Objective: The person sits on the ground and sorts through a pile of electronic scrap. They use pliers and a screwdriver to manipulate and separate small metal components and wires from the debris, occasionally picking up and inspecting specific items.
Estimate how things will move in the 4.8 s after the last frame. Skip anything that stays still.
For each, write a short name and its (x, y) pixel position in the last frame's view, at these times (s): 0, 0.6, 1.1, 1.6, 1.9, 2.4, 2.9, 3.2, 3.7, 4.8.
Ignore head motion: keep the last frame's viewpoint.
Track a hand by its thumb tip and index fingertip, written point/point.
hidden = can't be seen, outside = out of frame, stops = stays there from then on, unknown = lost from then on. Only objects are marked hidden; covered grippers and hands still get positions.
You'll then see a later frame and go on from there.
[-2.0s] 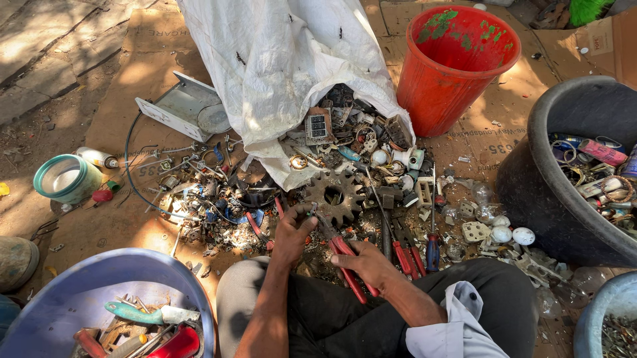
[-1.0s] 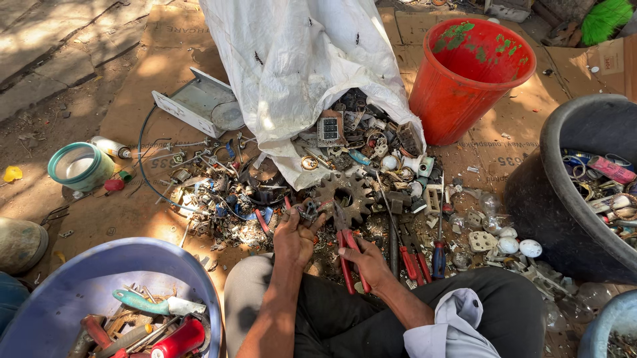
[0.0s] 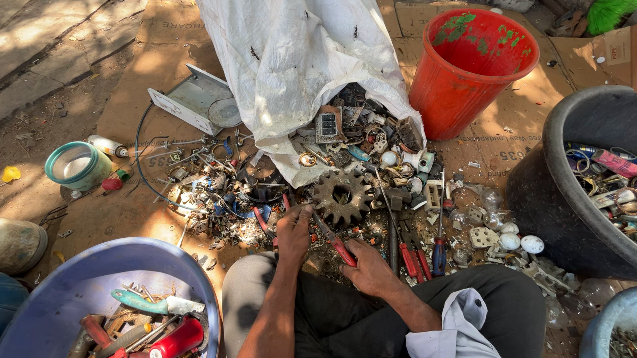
right hand: (341, 269)/(349, 258) (337, 271)/(345, 266) (339, 275)/(340, 266) (344, 265)/(347, 245) (345, 269)/(349, 257) (342, 263)/(352, 244) (338, 268)/(336, 259) (341, 272)/(336, 269) (345, 280)/(329, 267) (341, 273)/(338, 259)

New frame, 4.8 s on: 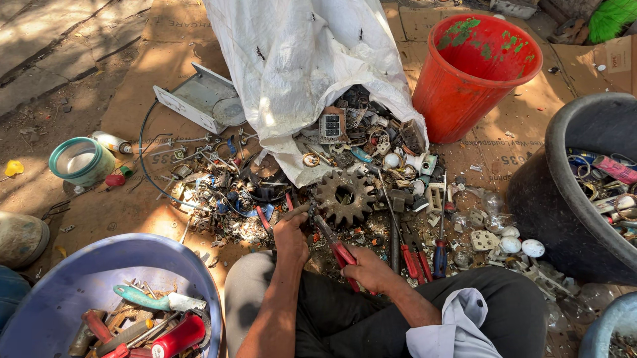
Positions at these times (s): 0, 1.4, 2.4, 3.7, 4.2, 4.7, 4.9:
red-handled pliers: (337, 247) (333, 247) (319, 268) (331, 258) (334, 262) (336, 259) (329, 262)
small dark electrical component with metal contacts: (312, 211) (303, 220) (298, 225) (306, 225) (307, 227) (308, 225) (303, 223)
left hand: (304, 216)/(306, 207) (296, 205)/(300, 211) (291, 207)/(294, 216) (296, 203)/(313, 216) (310, 207)/(318, 220) (304, 206)/(310, 218) (289, 211)/(296, 222)
right hand: (343, 272)/(340, 258) (346, 262)/(337, 232) (324, 290)/(316, 279) (336, 281)/(339, 263) (335, 284)/(336, 269) (327, 274)/(342, 268) (319, 273)/(329, 278)

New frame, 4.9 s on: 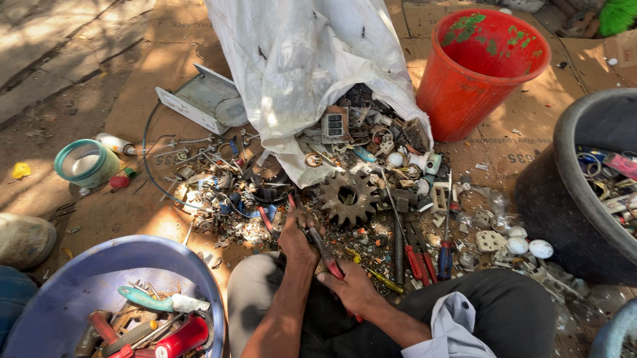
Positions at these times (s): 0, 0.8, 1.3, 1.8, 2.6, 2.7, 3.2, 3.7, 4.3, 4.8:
red-handled pliers: (330, 263) (354, 238) (344, 242) (357, 236) (374, 219) (374, 221) (369, 226) (346, 255) (349, 248) (351, 245)
small dark electrical component with metal contacts: (305, 223) (304, 229) (328, 238) (340, 227) (352, 224) (351, 223) (337, 223) (313, 211) (319, 213) (323, 214)
left hand: (290, 211)/(297, 222) (290, 208)/(305, 207) (322, 221)/(336, 210) (326, 217)/(347, 220) (338, 221)/(348, 220) (339, 221)/(348, 220) (326, 220)/(340, 216) (299, 206)/(308, 202) (308, 210)/(311, 206) (310, 212)/(317, 208)
right hand: (320, 274)/(331, 279) (345, 255)/(357, 256) (333, 257)/(346, 246) (349, 245)/(357, 238) (359, 235)/(364, 233) (360, 236)/(366, 233) (358, 242)/(363, 229) (348, 287)/(344, 265) (350, 277)/(353, 265) (354, 270)/(359, 248)

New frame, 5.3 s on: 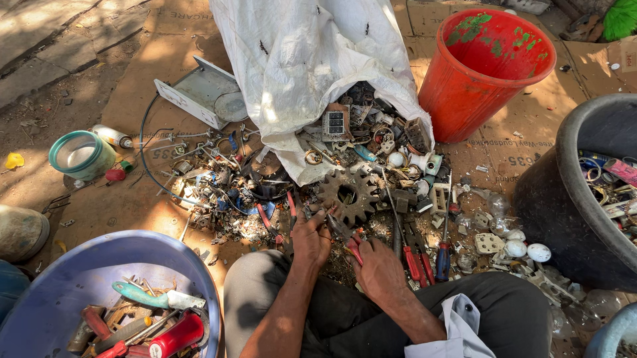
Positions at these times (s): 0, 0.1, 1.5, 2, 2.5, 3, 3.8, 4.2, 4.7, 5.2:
red-handled pliers: (350, 243) (348, 243) (358, 236) (358, 235) (351, 247) (352, 243) (344, 248) (345, 243) (343, 252) (363, 230)
small dark electrical component with metal contacts: (323, 217) (322, 216) (312, 214) (319, 210) (309, 205) (313, 207) (319, 212) (322, 212) (321, 214) (320, 209)
left hand: (317, 211)/(316, 205) (316, 211)/(315, 204) (303, 207)/(311, 205) (303, 210)/(317, 201) (295, 208)/(304, 200) (298, 208)/(308, 200) (309, 207)/(314, 202) (314, 208)/(318, 200) (313, 212)/(316, 202) (304, 208)/(313, 203)
right hand: (350, 261)/(362, 250) (345, 262)/(359, 255) (354, 245)/(352, 243) (355, 249)/(353, 248) (352, 264)/(353, 264) (353, 261)/(356, 261) (344, 268)/(350, 266) (344, 266)/(352, 265) (343, 271)/(352, 269) (359, 246)/(357, 244)

